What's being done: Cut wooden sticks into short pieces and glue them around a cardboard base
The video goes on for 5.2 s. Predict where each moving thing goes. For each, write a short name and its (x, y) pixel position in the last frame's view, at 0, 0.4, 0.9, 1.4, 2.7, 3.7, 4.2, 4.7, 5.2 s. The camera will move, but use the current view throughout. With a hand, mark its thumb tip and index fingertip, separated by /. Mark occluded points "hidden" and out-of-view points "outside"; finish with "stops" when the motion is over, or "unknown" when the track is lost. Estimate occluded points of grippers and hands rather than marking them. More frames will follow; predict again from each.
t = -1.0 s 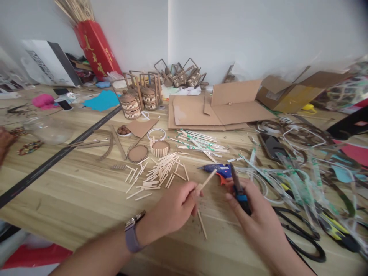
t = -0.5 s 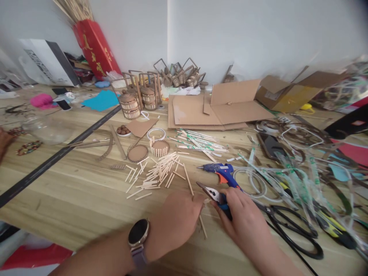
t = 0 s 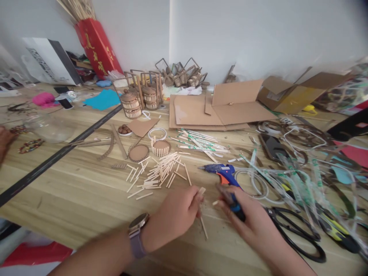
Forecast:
blue-handled pliers: (232, 202) (219, 205) (220, 206) (208, 202) (219, 209) (222, 206) (224, 203) (227, 212) (223, 214)
short wooden stick: (217, 202) (205, 211) (204, 203) (176, 166) hidden hidden hidden hidden hidden
long wooden stick: (197, 203) (197, 203) (197, 203) (197, 203) (190, 184) (199, 182) (205, 176) (210, 167) (225, 182)
small wooden stick piece: (201, 191) (201, 193) (201, 196) (174, 162) hidden hidden hidden (200, 187) (207, 202)
left hand: (202, 199)/(200, 211) (216, 204)/(214, 219) (218, 196)/(216, 208) (182, 160)/(183, 170) (188, 181)/(192, 180) (211, 191)/(208, 202) (212, 194)/(212, 203) (206, 191)/(206, 202) (215, 206)/(216, 221)
right hand: (218, 201)/(218, 205) (212, 207)/(210, 200) (204, 212)/(205, 193) (205, 209)/(203, 200) (223, 217)/(213, 209) (205, 213)/(211, 197) (207, 210)/(211, 198) (217, 219)/(215, 220) (217, 222)/(211, 221)

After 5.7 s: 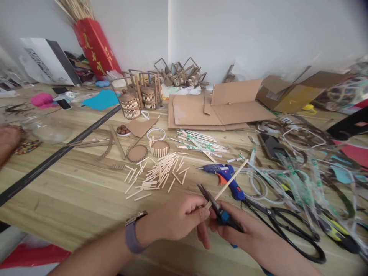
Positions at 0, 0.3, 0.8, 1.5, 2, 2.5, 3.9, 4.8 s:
blue-handled pliers: (222, 215) (222, 215) (222, 216) (224, 215) (225, 216) (237, 199) (224, 208) (222, 206)
long wooden stick: (227, 185) (226, 184) (228, 185) (232, 186) (234, 186) (208, 162) (224, 202) (211, 188)
small wooden stick piece: (207, 205) (207, 205) (208, 206) (210, 205) (211, 206) (194, 183) (203, 198) (200, 196)
left hand: (214, 210)/(213, 226) (215, 209)/(213, 226) (214, 211)/(213, 226) (213, 205)/(212, 224) (214, 207)/(214, 225) (196, 185)/(197, 199) (210, 197)/(207, 214) (213, 197)/(209, 215)
right hand: (217, 225)/(210, 222) (217, 225)/(206, 220) (215, 226)/(214, 230) (216, 224)/(214, 224) (216, 220)/(216, 227) (225, 199)/(223, 193) (215, 209)/(207, 201) (214, 205)/(210, 187)

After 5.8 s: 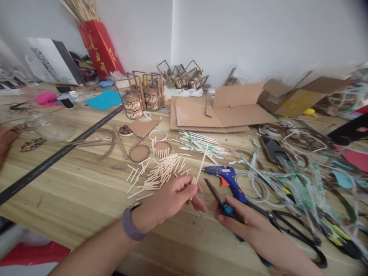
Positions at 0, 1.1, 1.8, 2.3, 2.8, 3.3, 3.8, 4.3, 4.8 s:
blue-handled pliers: (226, 209) (223, 214) (224, 216) (227, 215) (227, 217) (243, 205) (225, 202) (240, 204) (222, 213)
long wooden stick: (200, 172) (220, 192) (226, 192) (227, 192) (231, 193) (215, 177) (211, 201) (225, 209) (209, 216)
small wooden stick piece: (193, 183) (207, 204) (209, 206) (211, 204) (211, 204) (200, 189) (203, 194) (206, 199) hidden
left hand: (202, 184)/(201, 195) (220, 212)/(213, 223) (212, 211)/(210, 225) (217, 205)/(213, 225) (219, 206)/(217, 223) (205, 191)/(204, 205) (197, 206)/(202, 209) (207, 202)/(203, 216) (214, 206)/(213, 225)
right hand: (216, 213)/(215, 216) (216, 222)/(209, 220) (214, 217)/(213, 228) (216, 220)/(215, 224) (216, 218)/(219, 228) (225, 199)/(222, 197) (217, 200)/(220, 204) (221, 203)/(224, 209) (216, 214)/(210, 206)

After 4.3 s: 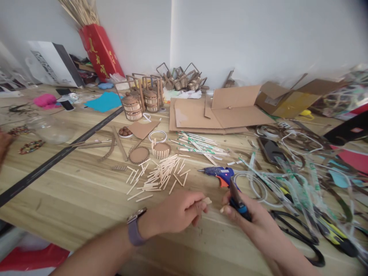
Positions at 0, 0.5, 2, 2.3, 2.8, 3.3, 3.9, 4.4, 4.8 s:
blue-handled pliers: (239, 205) (221, 213) (211, 206) (212, 206) (228, 207) (225, 213) stops
long wooden stick: (224, 209) (209, 216) (207, 192) (206, 190) (204, 184) (213, 193) (216, 198) (220, 201) (220, 199)
small wooden stick piece: (206, 200) hidden hidden hidden (197, 188) (204, 199) (206, 202) stops
left hand: (207, 203)/(202, 217) (214, 207)/(213, 226) (216, 202)/(215, 210) (216, 198)/(219, 207) (206, 189)/(204, 202) (213, 203)/(210, 216) (213, 209)/(211, 220) (212, 209)/(207, 227) (217, 205)/(215, 222)
right hand: (220, 204)/(223, 210) (216, 215)/(209, 206) (204, 210)/(205, 193) (204, 210)/(205, 193) (220, 209)/(215, 211) (215, 215)/(207, 211) (213, 218)/(210, 220) (213, 217)/(208, 224) (212, 219)/(211, 223)

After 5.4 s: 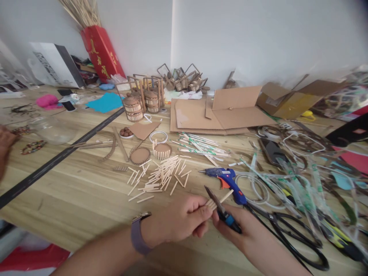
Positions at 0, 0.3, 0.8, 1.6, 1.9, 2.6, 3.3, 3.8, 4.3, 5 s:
blue-handled pliers: (226, 217) (240, 198) (223, 207) (246, 211) (233, 223) (225, 209) (215, 211) (213, 210) (222, 207) (200, 167)
long wooden stick: (222, 201) (210, 184) (209, 206) (231, 219) (212, 224) (204, 209) (206, 213) (207, 214) (210, 205) hidden
small wooden stick piece: (209, 202) (200, 189) (203, 194) (210, 204) (206, 203) (201, 199) hidden hidden (200, 194) (207, 206)
left hand: (217, 205)/(212, 224) (206, 194)/(206, 207) (202, 209)/(203, 213) (219, 208)/(209, 225) (220, 207)/(211, 222) (217, 201)/(214, 218) (219, 208)/(215, 214) (213, 205)/(217, 214) (210, 196)/(207, 211) (217, 211)/(213, 225)
right hand: (212, 216)/(215, 228) (224, 199)/(221, 195) (224, 208)/(219, 208) (226, 208)/(230, 216) (216, 217)/(216, 227) (211, 208)/(210, 195) (203, 217)/(206, 187) (205, 215)/(206, 187) (207, 209)/(209, 185) (192, 170)/(191, 164)

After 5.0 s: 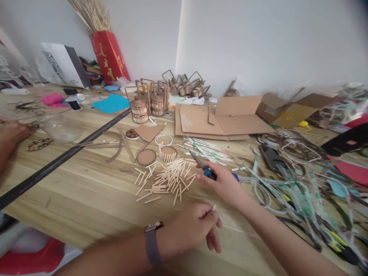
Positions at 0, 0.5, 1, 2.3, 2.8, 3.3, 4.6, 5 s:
blue-handled pliers: (206, 170) (217, 157) (241, 177) (236, 211) (283, 203) (340, 194) (250, 202) (227, 209)
small wooden stick piece: (214, 208) (211, 204) (200, 190) hidden hidden hidden hidden hidden
clear and green chopstick wrapper: hidden hidden (225, 170) (202, 188) hidden hidden hidden hidden
long wooden stick: hidden hidden (226, 171) (200, 186) (182, 165) (210, 211) (241, 190) (201, 175)
long wooden stick: hidden hidden (225, 171) (202, 187) (182, 168) (212, 214) (215, 218) (215, 218)
left hand: (224, 213)/(220, 227) (219, 207)/(218, 218) (209, 190)/(207, 203) (186, 160)/(186, 167) (160, 151)/(163, 151) (196, 169)/(196, 178) (229, 217)/(233, 237) (218, 193)/(214, 205)
right hand: (198, 173)/(196, 167) (216, 160)/(216, 156) (227, 179)/(231, 186) (222, 209)/(230, 223) unknown

